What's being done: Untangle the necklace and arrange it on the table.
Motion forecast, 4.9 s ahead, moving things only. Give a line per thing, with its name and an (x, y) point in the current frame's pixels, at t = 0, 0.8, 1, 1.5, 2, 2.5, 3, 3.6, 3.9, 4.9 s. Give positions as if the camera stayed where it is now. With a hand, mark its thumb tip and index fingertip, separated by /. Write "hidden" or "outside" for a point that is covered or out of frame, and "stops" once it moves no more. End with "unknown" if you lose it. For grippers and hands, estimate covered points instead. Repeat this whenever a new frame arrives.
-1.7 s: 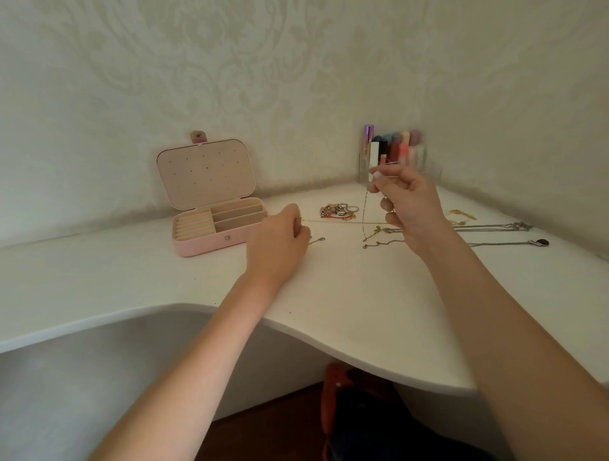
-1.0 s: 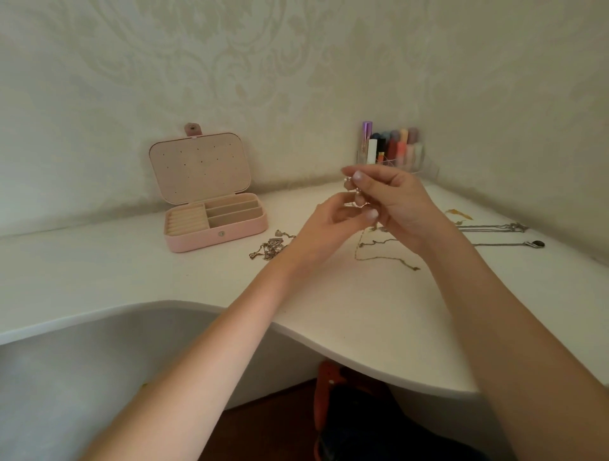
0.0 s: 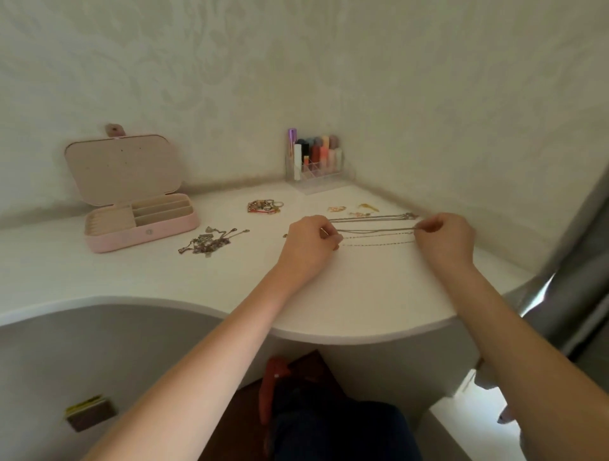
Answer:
gold necklace with pearls: (377, 242) (386, 241) (379, 235) (338, 227) stops
tangled bunch of silver necklaces: (207, 242) (207, 242) (207, 242) (207, 242) (216, 239) (230, 228) (236, 235) (237, 233) (236, 238) (241, 233)
left hand: (337, 236)/(337, 241) (356, 230)/(343, 211) (350, 230)/(340, 212) (339, 216)/(330, 191) (214, 243)/(209, 246) (222, 202)/(227, 212) (231, 205)/(226, 211) (228, 222)/(238, 211) (231, 224)/(245, 217) (239, 208)/(243, 217)
right hand: (422, 230)/(417, 224) (398, 213)/(404, 196) (390, 220)/(395, 208) (395, 202)/(402, 190) (341, 199)/(342, 204) (245, 200)/(237, 204) (223, 219)/(238, 219) (255, 195)/(256, 197) (257, 189)/(259, 191) (251, 198)/(248, 205)

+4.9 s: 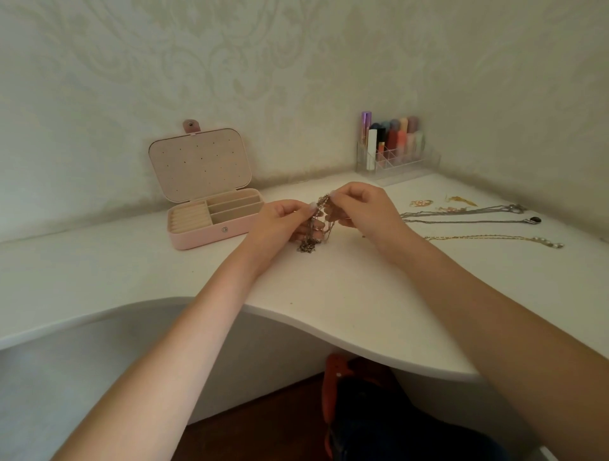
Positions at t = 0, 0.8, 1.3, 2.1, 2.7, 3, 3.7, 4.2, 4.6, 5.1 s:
tangled bunch of silver necklaces: (314, 231) (313, 235) (313, 233) (314, 233) (306, 229) (305, 229) (303, 234) (307, 241) (306, 245) (296, 248)
thin silver pendant necklace: hidden hidden hidden hidden hidden hidden hidden (322, 206) (350, 186) (362, 193)
left hand: (316, 204)/(321, 215) (306, 201)/(314, 210) (286, 192)/(294, 198) (320, 219)/(314, 216) (304, 201)/(306, 206) (300, 199)/(300, 203) (303, 207)/(301, 209) (319, 223)/(323, 213) (323, 220)/(323, 219) (295, 200)/(292, 208)
right hand: (330, 193)/(327, 201) (307, 227)/(317, 226) (311, 227)/(310, 219) (319, 208)/(314, 207) (304, 230)/(315, 222) (317, 214)/(322, 217) (314, 211)/(316, 217) (333, 176)/(327, 185) (393, 155)/(385, 160) (413, 161)/(411, 168)

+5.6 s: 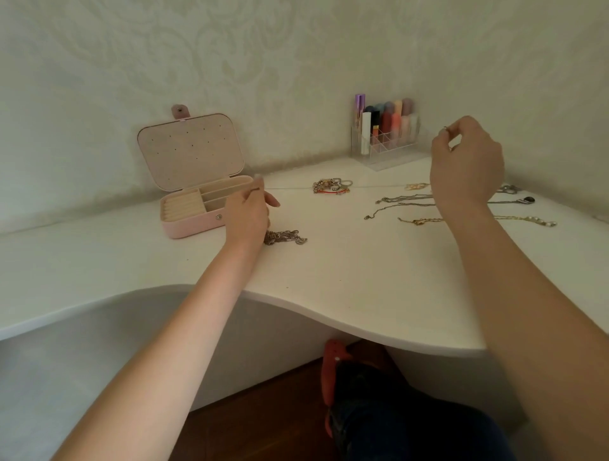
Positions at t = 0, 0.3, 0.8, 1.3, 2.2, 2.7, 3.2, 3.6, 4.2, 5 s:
tangled bunch of silver necklaces: (281, 237) (274, 238) (273, 236) (246, 234) (250, 237) (254, 236) (259, 238) (278, 240) stops
thin silver pendant necklace: (366, 187) (370, 190) (381, 190) (369, 195) (300, 230) (324, 232) (318, 231) (310, 229) (319, 223) (331, 198)
left hand: (258, 183)/(273, 204) (273, 186)/(261, 197) (275, 207)/(281, 198) (274, 192)/(278, 205) (276, 195)/(285, 195) (276, 199)/(284, 199) (284, 206)/(285, 204) (288, 202)/(288, 207) (306, 203)/(285, 184) (305, 226)/(298, 217)
right hand: (455, 128)/(451, 135) (488, 128)/(487, 135) (524, 119)/(521, 124) (494, 123)/(487, 127) (291, 211)/(288, 209) (330, 172)/(325, 176) (302, 206)/(301, 207) (300, 218)/(299, 223) (302, 198)/(303, 201) (346, 148)/(340, 152)

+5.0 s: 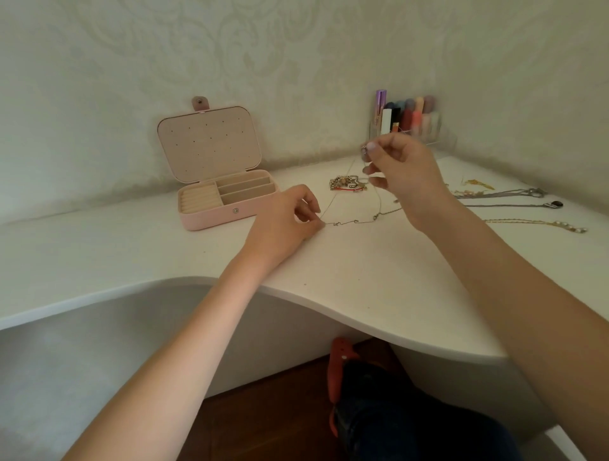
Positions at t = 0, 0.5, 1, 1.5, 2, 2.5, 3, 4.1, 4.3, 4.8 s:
tangled bunch of silver necklaces: (299, 236) (299, 236) (299, 236) (299, 236) (299, 236) (299, 236) (299, 236) (289, 219) (278, 206) (272, 209)
thin silver pendant necklace: (350, 195) (355, 191) (363, 198) (375, 153) (393, 166) (549, 228) (546, 243) (520, 239) stops
left hand: (322, 223)/(316, 214) (295, 213)/(305, 213) (314, 207)/(318, 195) (324, 164)/(338, 176) (319, 183)/(306, 192) (450, 222)/(455, 220) (450, 236)/(455, 240) (281, 220)/(287, 223) (280, 187)/(284, 200) (268, 179)/(278, 188)
right hand: (368, 145)/(363, 148) (415, 120)/(411, 121) (388, 127)/(383, 130) (439, 107)/(431, 98) (459, 144)/(456, 147) outside outside (286, 233)/(278, 213) (293, 212)/(285, 201) (285, 217)/(284, 222)

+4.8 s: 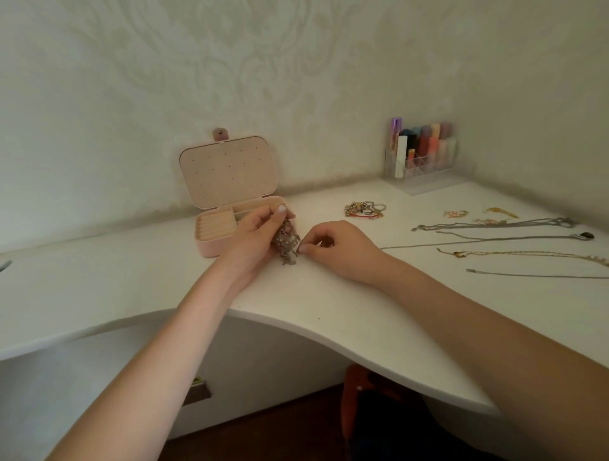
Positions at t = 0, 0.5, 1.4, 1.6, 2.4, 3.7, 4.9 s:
tangled bunch of silver necklaces: (286, 242) (290, 247) (314, 224) (310, 238) (286, 252) (287, 248) (300, 254)
left hand: (283, 207)/(292, 217) (302, 231)/(298, 224) (243, 232)/(260, 218) (238, 233)/(259, 215) (282, 217)/(295, 213) (277, 209)/(283, 217) (303, 222)/(301, 231)
right hand: (299, 245)/(298, 250) (351, 200)/(344, 200) (416, 191)/(406, 181) (408, 185)/(395, 182) (296, 230)/(310, 222) (317, 217)/(306, 214) (309, 227)/(304, 230)

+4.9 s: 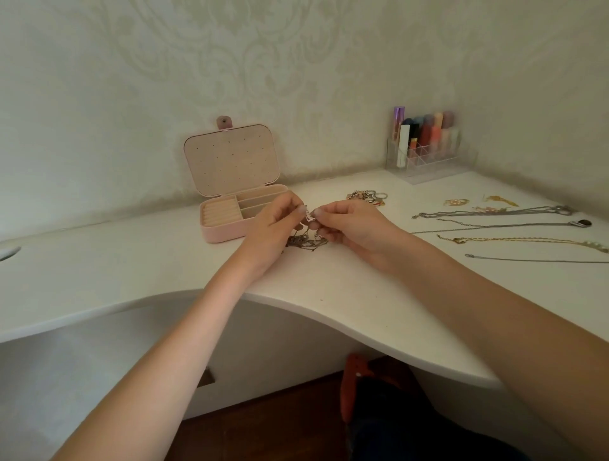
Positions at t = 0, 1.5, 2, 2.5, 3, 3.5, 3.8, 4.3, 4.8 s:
tangled bunch of silver necklaces: (304, 236) (287, 234) (292, 238) (295, 237) (296, 241) (304, 243) stops
left hand: (306, 208)/(304, 217) (261, 183)/(274, 202) (279, 207)/(272, 209) (277, 188)/(289, 217) (284, 192)/(304, 216) (289, 194)/(306, 205) (286, 213)/(295, 203) (312, 213)/(306, 222) (300, 211)/(304, 222)
right hand: (312, 213)/(308, 216) (350, 169)/(352, 174) (363, 163)/(365, 170) (354, 192)/(354, 195) (295, 218)/(302, 222) (292, 218)/(296, 221) (309, 206)/(318, 214) (311, 209)/(312, 216) (308, 207)/(313, 218)

